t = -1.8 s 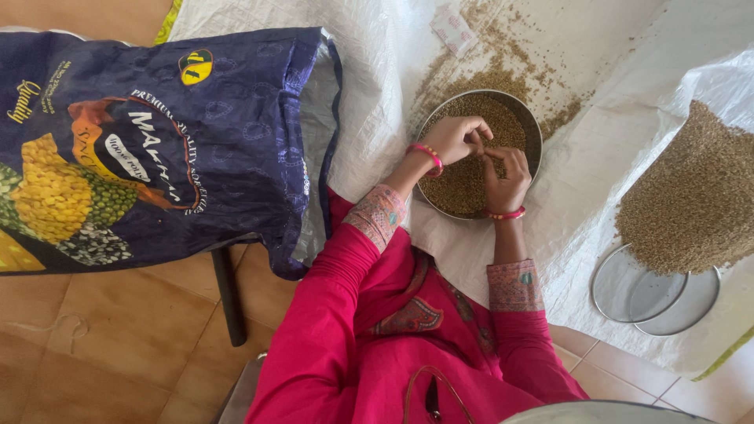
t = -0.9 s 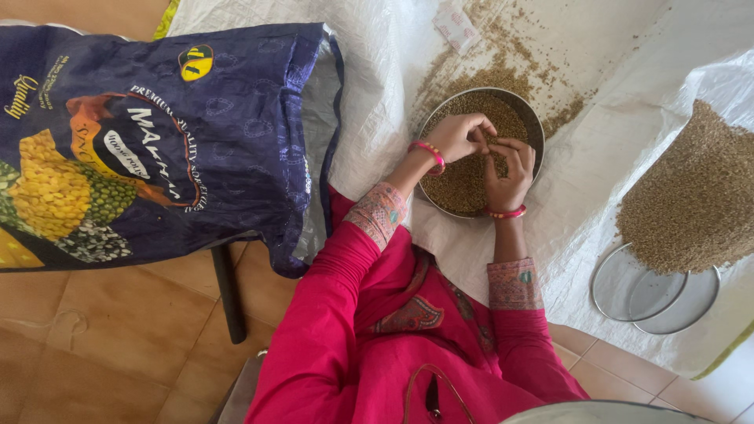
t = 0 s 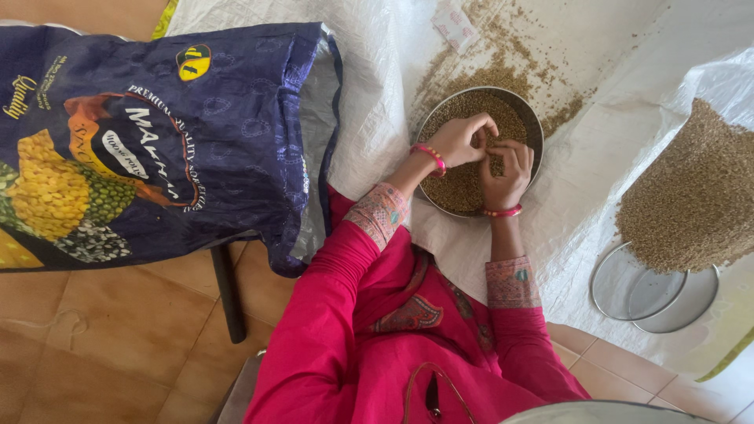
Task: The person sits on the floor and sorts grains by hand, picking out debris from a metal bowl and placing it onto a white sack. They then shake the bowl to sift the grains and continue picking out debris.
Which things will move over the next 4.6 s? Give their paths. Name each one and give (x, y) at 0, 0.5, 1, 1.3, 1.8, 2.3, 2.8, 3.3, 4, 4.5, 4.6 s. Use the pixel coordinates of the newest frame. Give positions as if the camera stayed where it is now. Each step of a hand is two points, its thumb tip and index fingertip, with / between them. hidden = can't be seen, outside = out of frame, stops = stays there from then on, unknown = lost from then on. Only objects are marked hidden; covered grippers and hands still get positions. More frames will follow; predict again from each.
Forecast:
left hand: (485, 153)/(494, 135) (475, 149)/(483, 149) (452, 76)/(455, 48) (449, 75)/(452, 50) (448, 72)/(452, 52) (446, 71)/(451, 52) (449, 75)/(452, 55) (478, 147)/(484, 140) (467, 173)/(463, 166) (459, 167)/(459, 162) (458, 165)/(458, 160)
right hand: (488, 154)/(493, 151) (497, 155)/(494, 157) (493, 146)/(497, 154) (473, 165)/(470, 156) (461, 165)/(460, 163) (484, 156)/(484, 150) (461, 189)/(466, 185) (477, 181)/(479, 176) (480, 184)/(482, 174) (471, 175)/(472, 170) (468, 173)/(470, 167)

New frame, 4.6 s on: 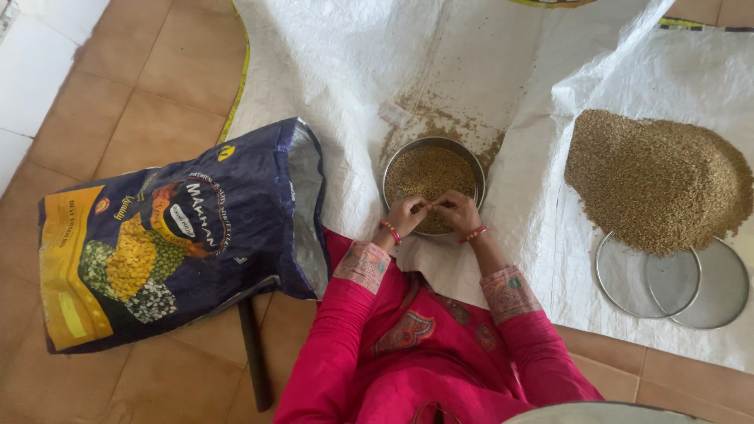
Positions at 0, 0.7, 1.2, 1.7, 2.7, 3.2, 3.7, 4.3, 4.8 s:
left hand: (429, 208)/(429, 205) (425, 203)/(429, 195) (418, 193)/(423, 186) (418, 191)/(421, 185) (425, 191)/(421, 189) (426, 196)/(423, 193) (417, 187)/(414, 185) (409, 191)/(415, 183) (408, 189)/(414, 180)
right hand: (435, 209)/(436, 205) (441, 192)/(439, 193) (469, 153)/(465, 152) (432, 213)/(435, 207) (433, 195)/(432, 185) (430, 197)/(433, 193) (433, 217)/(430, 216) (431, 189)/(428, 185) (424, 196)/(426, 191)

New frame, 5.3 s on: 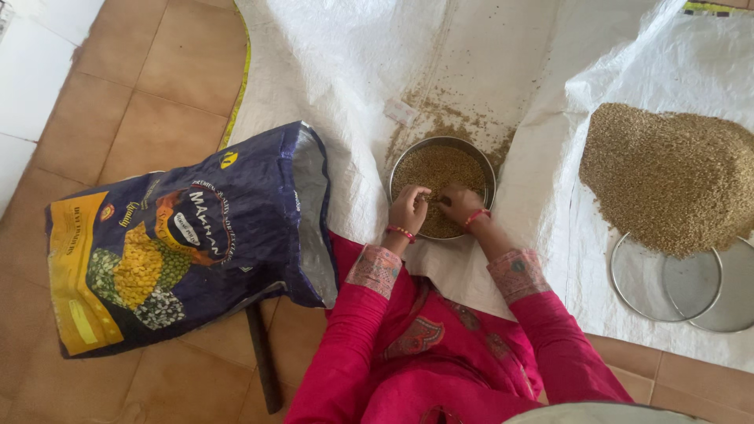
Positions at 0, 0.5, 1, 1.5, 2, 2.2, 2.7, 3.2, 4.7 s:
left hand: (421, 197)/(426, 189) (426, 196)/(426, 190) (438, 201)/(431, 200) (433, 197)/(428, 195) (434, 205)/(432, 202) (426, 199)/(429, 193) (399, 185)/(393, 173) (389, 189)/(390, 171) (392, 188)/(391, 170)
right hand: (439, 204)/(443, 196) (440, 203)/(444, 198) (441, 204)/(442, 200) (444, 215)/(440, 213) (465, 172)/(467, 159) (471, 181)/(471, 169) (450, 205)/(438, 194) (458, 200)/(450, 177) (423, 233)/(413, 226)

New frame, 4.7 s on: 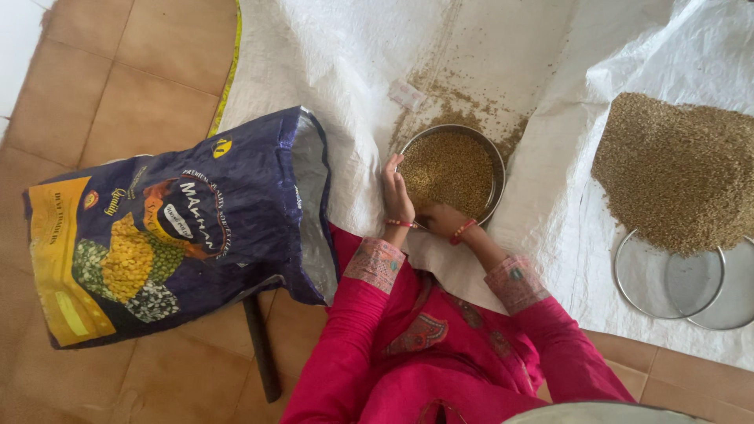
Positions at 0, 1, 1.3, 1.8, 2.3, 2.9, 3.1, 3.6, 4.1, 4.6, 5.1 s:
left hand: (396, 176)/(394, 155) (388, 176)/(391, 155) (389, 176)/(391, 156) (392, 174)/(402, 158) (434, 181)/(429, 175) (432, 180)/(431, 178) (433, 182)/(433, 180) (427, 175)/(426, 174) (431, 189)/(434, 183) (411, 176)/(399, 159) (391, 175)/(391, 155)
right hand: (424, 219)/(414, 212) (460, 174)/(479, 146) (428, 175)/(422, 166) (427, 175)/(424, 170) (442, 183)/(441, 177) (438, 186)/(438, 177) (440, 186)/(441, 180) (440, 196)/(436, 193) (521, 108)/(517, 106) (455, 183)/(454, 170) (452, 172)/(449, 163)

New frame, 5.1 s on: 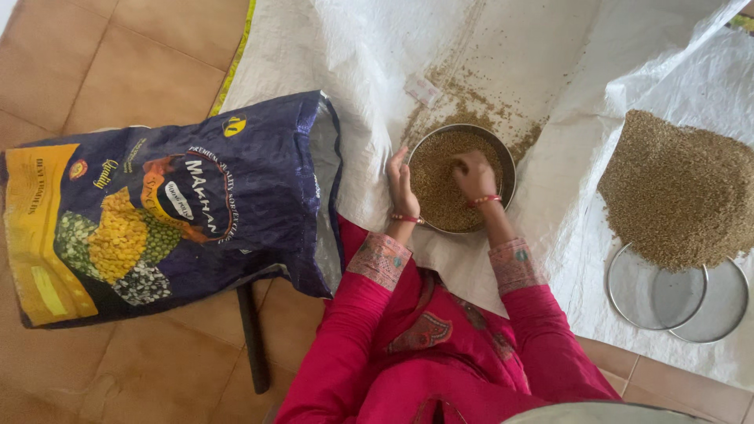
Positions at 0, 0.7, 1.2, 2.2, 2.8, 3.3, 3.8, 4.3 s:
left hand: (403, 167)/(402, 147) (400, 166)/(403, 148) (400, 166)/(406, 151) (403, 165)/(407, 150) (446, 179)/(442, 167) (447, 180)/(444, 176) (446, 182)/(444, 180) (433, 173)/(434, 175)
right hand: (458, 169)/(455, 160) (446, 180)/(441, 177) (460, 174)/(447, 175) (430, 184)/(428, 183) (454, 180)/(452, 178) (457, 179)/(456, 175) (453, 182)/(455, 178) (449, 209)/(445, 210)

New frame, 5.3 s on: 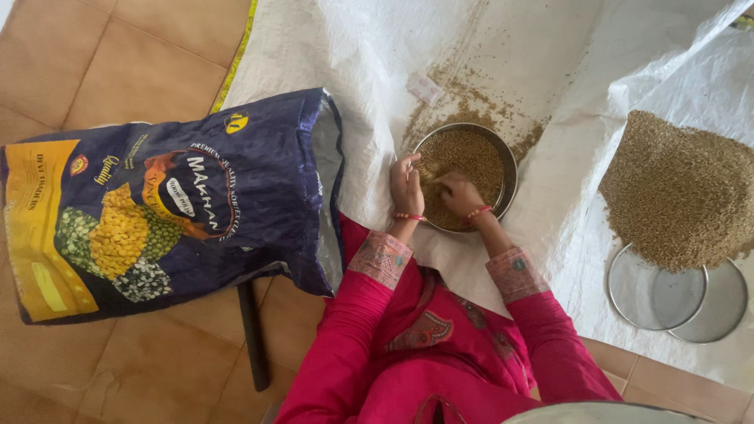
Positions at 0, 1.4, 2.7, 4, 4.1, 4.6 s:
left hand: (412, 171)/(417, 156) (406, 164)/(410, 152) (399, 165)/(406, 152) stops
right hand: (443, 191)/(436, 180) (484, 184)/(485, 163) (431, 169)/(440, 134) (463, 182)/(459, 168) (479, 166)/(479, 150) (461, 163)/(464, 138)

